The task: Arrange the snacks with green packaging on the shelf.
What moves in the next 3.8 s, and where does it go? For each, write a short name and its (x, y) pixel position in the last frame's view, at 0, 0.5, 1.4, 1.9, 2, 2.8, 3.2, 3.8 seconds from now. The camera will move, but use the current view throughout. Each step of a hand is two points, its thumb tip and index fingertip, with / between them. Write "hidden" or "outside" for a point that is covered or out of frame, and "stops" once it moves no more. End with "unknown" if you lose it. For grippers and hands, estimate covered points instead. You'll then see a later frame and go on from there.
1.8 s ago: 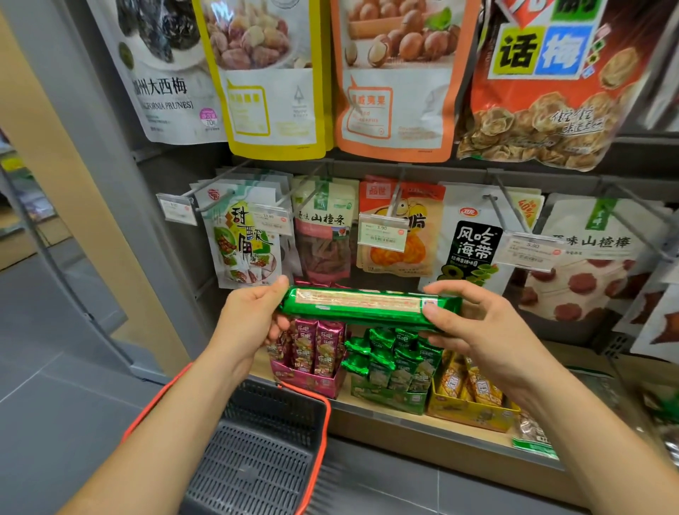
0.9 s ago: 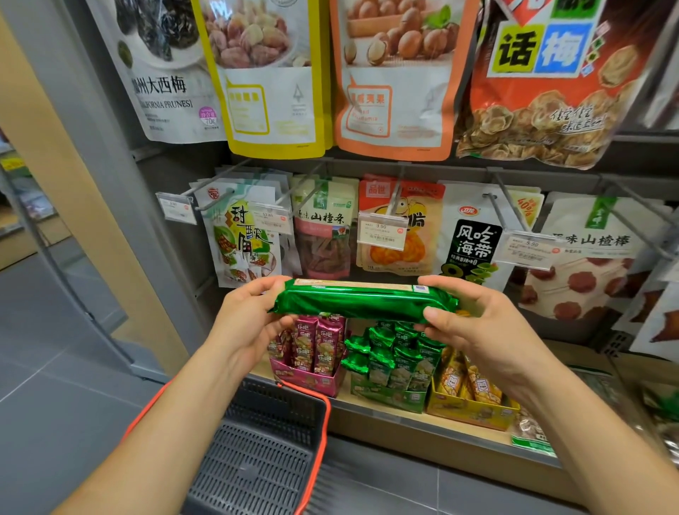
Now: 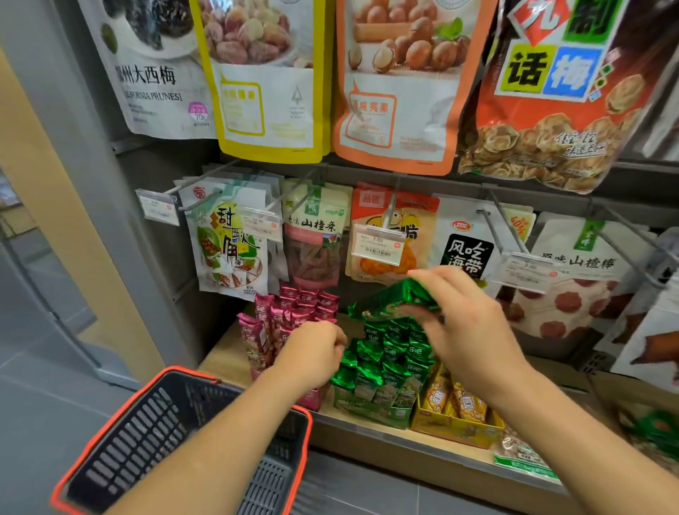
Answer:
green snack bar: (395, 301) (360, 316) hidden hidden hidden hidden hidden hidden
green snack bar: hidden hidden (334, 315) (325, 345) (334, 357) (334, 338) (342, 319) (376, 347)
left hand: (340, 341)/(348, 336) (335, 365)/(347, 346) (321, 277)/(323, 274) (257, 258)/(266, 256) (267, 267)/(273, 260) (297, 275)/(299, 279) (360, 315)/(355, 314) (394, 378)/(382, 352)
right hand: (406, 311)/(409, 275) (357, 301)/(360, 288) (353, 290)/(344, 293) (336, 372)/(336, 351) (346, 380)/(338, 364) (352, 372)/(342, 345) (361, 351)/(345, 324) (403, 312)/(398, 305)

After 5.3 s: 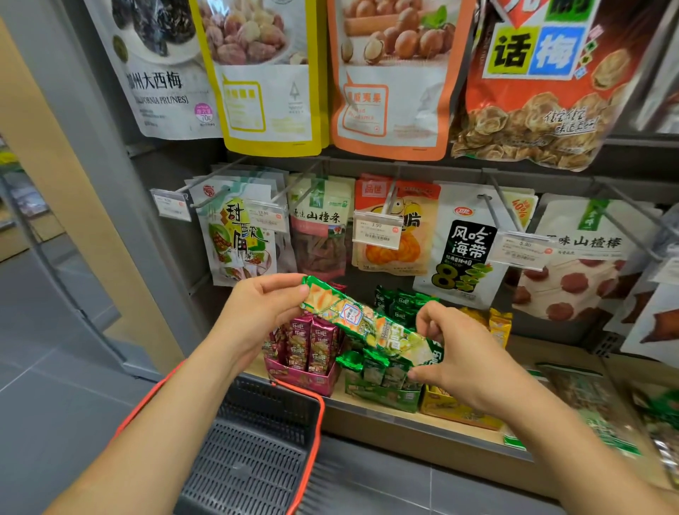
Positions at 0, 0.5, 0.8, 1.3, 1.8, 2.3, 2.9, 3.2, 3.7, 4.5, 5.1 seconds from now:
green snack bar: (371, 326) (387, 306) (396, 300) (358, 321) (356, 315) hidden hidden hidden hidden hidden hidden
green snack bar: hidden hidden hidden hidden hidden (349, 344) (340, 338) (352, 349) (346, 326) (350, 313) (383, 326)
left hand: (305, 290)/(306, 278) (302, 295)/(304, 295) (326, 329)/(323, 338) (345, 370)/(355, 346) (331, 351)/(350, 338) (334, 329)/(347, 326) (284, 261)/(289, 257) (292, 271)/(295, 261) (300, 265)/(310, 273) (352, 294)/(352, 292) (389, 354)/(381, 334)
right hand: (401, 374)/(423, 338) (427, 315)/(436, 295) (426, 291)/(423, 260) (367, 308)/(350, 282) (358, 300)/(352, 281) (349, 313)/(355, 318) (331, 311)/(314, 297) (350, 327)/(327, 337) (348, 338)/(338, 312) (366, 316)/(339, 303) (411, 281)/(415, 277)

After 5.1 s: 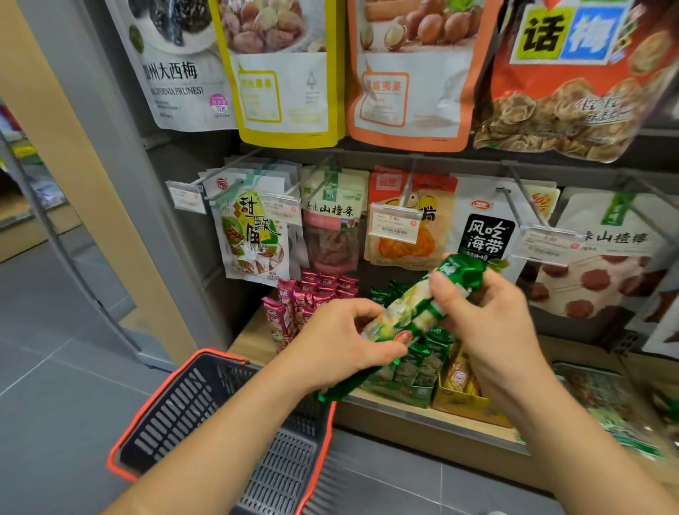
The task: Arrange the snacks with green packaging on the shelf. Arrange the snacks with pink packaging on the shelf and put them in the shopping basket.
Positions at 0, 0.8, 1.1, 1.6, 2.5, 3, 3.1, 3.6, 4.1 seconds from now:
green snack bar: (401, 321) (417, 306) (393, 301) (403, 286) (348, 324) (363, 326) (367, 326) (377, 333) (371, 336)
left hand: (407, 349)/(398, 329) (326, 270)/(344, 280) (302, 267)/(322, 288) (321, 281)/(329, 294) (359, 332)/(361, 294) (369, 328)/(373, 299) (370, 331)/(374, 303) (358, 337)/(372, 317) (331, 326)/(347, 302)
right hand: (431, 276)/(434, 271) (473, 277)/(462, 294) (449, 312)/(450, 283) (449, 298)/(450, 269) (383, 360)/(378, 301) (393, 349)/(378, 315) (396, 352)/(380, 314) (390, 352)/(383, 310) (376, 320)/(367, 314)

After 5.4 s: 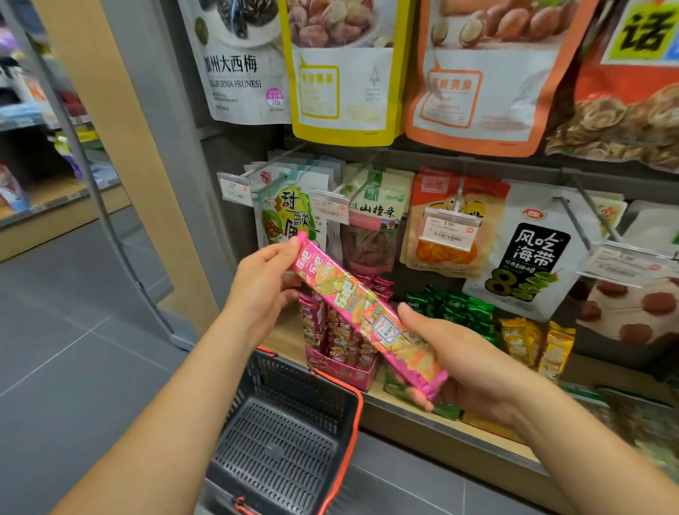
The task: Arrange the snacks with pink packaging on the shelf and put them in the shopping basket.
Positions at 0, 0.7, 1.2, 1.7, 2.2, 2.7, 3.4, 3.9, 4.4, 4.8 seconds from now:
pink snack bar: (368, 315) (364, 320) (376, 303) (376, 333) (432, 308) (413, 314) (403, 318) (395, 299) (400, 339) (369, 332)
left hand: (297, 239)/(313, 250) (327, 248)/(331, 257) (377, 279)/(372, 274) (411, 334)/(403, 307) (373, 336)/(376, 299) (341, 321)/(338, 282) (320, 285)/(322, 280) (310, 283)/(309, 284) (386, 340)/(391, 300) (376, 327)/(378, 304)
right hand: (391, 308)/(381, 352) (375, 342)/(372, 343) (386, 325)/(375, 318) (413, 295)/(407, 275) (483, 295)/(480, 292) (467, 342)/(475, 314) (453, 340)/(441, 309) (456, 333)/(442, 288) (407, 315)/(409, 302) (405, 303)/(394, 291)

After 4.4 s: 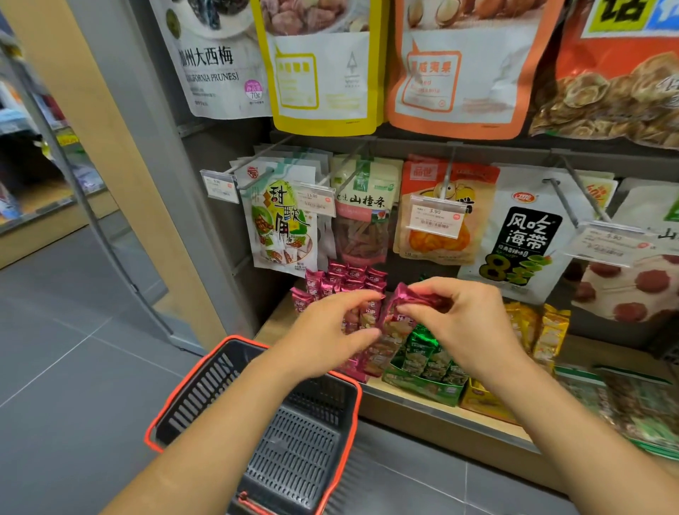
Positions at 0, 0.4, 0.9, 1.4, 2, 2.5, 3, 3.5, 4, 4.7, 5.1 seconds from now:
pink snack bar: (390, 330) (362, 324) (360, 341) (364, 339) hidden hidden hidden hidden hidden hidden hidden
pink snack bar: hidden hidden hidden hidden (387, 286) (392, 378) (419, 376) (414, 375) (388, 336) (398, 369) (453, 308)
left hand: (378, 332)/(382, 291) (368, 319)/(370, 296) (346, 333)/(367, 314) (351, 324)/(362, 321) (343, 312)/(359, 303) (398, 295)/(407, 295) (371, 285)/(379, 274) (363, 267)/(372, 274) (354, 258)/(340, 255) (425, 347)/(426, 329) (416, 368)/(418, 347)
right hand: (397, 306)/(398, 292) (396, 294)/(385, 282) (397, 293)/(388, 279) (371, 305)/(375, 299) (417, 280)/(402, 255) (399, 324)/(407, 286) (402, 300)/(368, 308) (382, 319)/(371, 302) (384, 322)/(372, 331) (388, 308)/(385, 296) (518, 251)/(502, 254)

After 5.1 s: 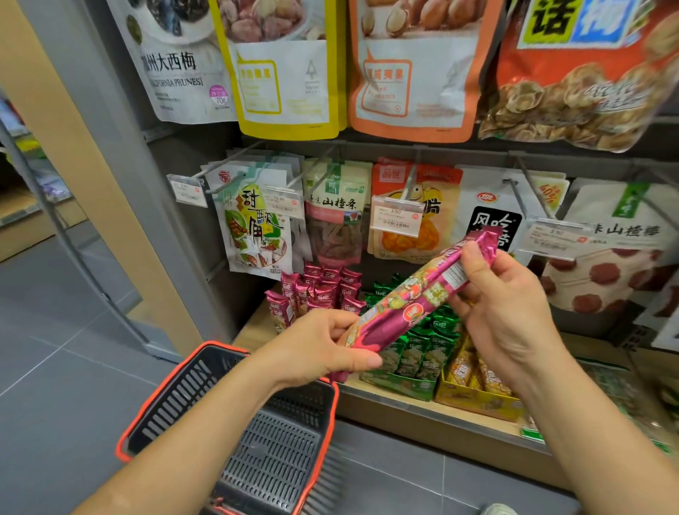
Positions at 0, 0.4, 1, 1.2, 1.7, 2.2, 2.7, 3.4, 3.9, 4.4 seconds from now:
pink snack bar: (412, 304) (411, 286) (387, 311) (385, 315) (373, 314) (392, 291) (404, 304) (372, 277) (342, 304) (337, 312)
left hand: (379, 363)/(382, 343) (337, 304)/(343, 278) (301, 277)/(306, 270) (298, 272)/(300, 278) (280, 261)/(286, 271) (314, 298)/(320, 284) (348, 319)/(350, 303) (320, 332)/(331, 325) (312, 328)/(325, 324) (325, 326)/(334, 319)
right hand: (467, 247)/(455, 251) (484, 262)/(482, 259) (440, 342)/(447, 321) (437, 310)/(449, 325) (423, 328)/(428, 316) (469, 273)/(449, 255) (429, 294)/(429, 284) (390, 257)/(387, 240) (339, 289)/(345, 275) (333, 299)/(334, 299)

